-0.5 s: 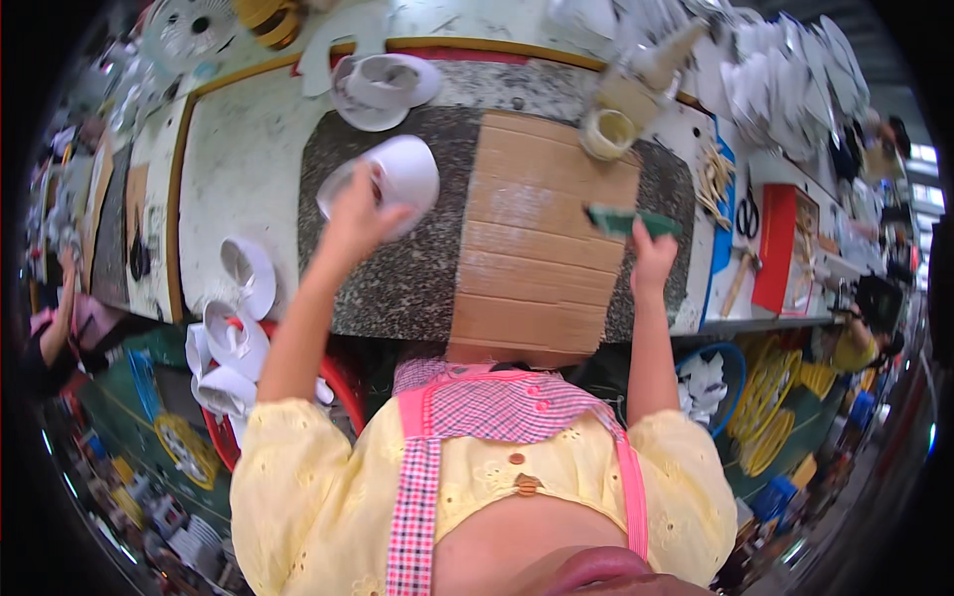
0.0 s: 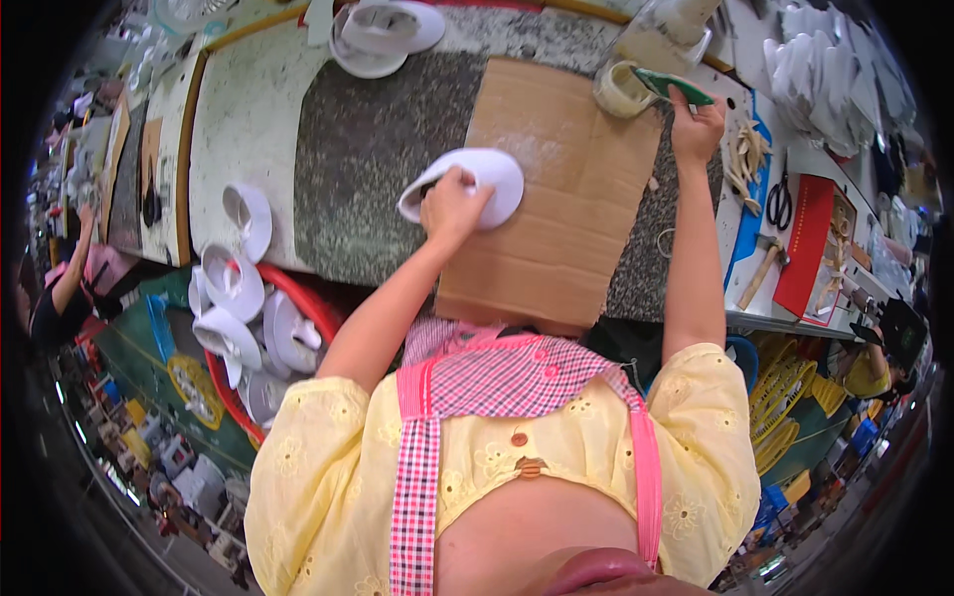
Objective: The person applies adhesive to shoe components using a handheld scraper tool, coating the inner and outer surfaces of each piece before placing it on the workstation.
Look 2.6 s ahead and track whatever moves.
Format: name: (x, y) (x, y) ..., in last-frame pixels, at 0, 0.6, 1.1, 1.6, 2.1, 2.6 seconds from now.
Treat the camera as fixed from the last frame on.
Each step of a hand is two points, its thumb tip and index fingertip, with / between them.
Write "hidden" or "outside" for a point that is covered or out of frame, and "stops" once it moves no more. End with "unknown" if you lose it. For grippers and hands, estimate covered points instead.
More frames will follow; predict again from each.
white shoe upper: (468, 186) (481, 197) (476, 194) (480, 135) (484, 160) (482, 154)
green glue brush: (672, 86) (547, 158) (538, 182) (650, 88) (565, 150) (548, 152)
left hand: (491, 188)/(470, 184) (477, 204)/(489, 197) (473, 229)/(487, 205) (485, 207)/(482, 174) (496, 155)/(497, 163) (439, 135)/(472, 140)
right hand: (664, 93)/(677, 86) (542, 172)/(541, 168) (541, 188)/(538, 181) (659, 83)/(668, 90) (570, 146)/(570, 149) (550, 160)/(550, 158)

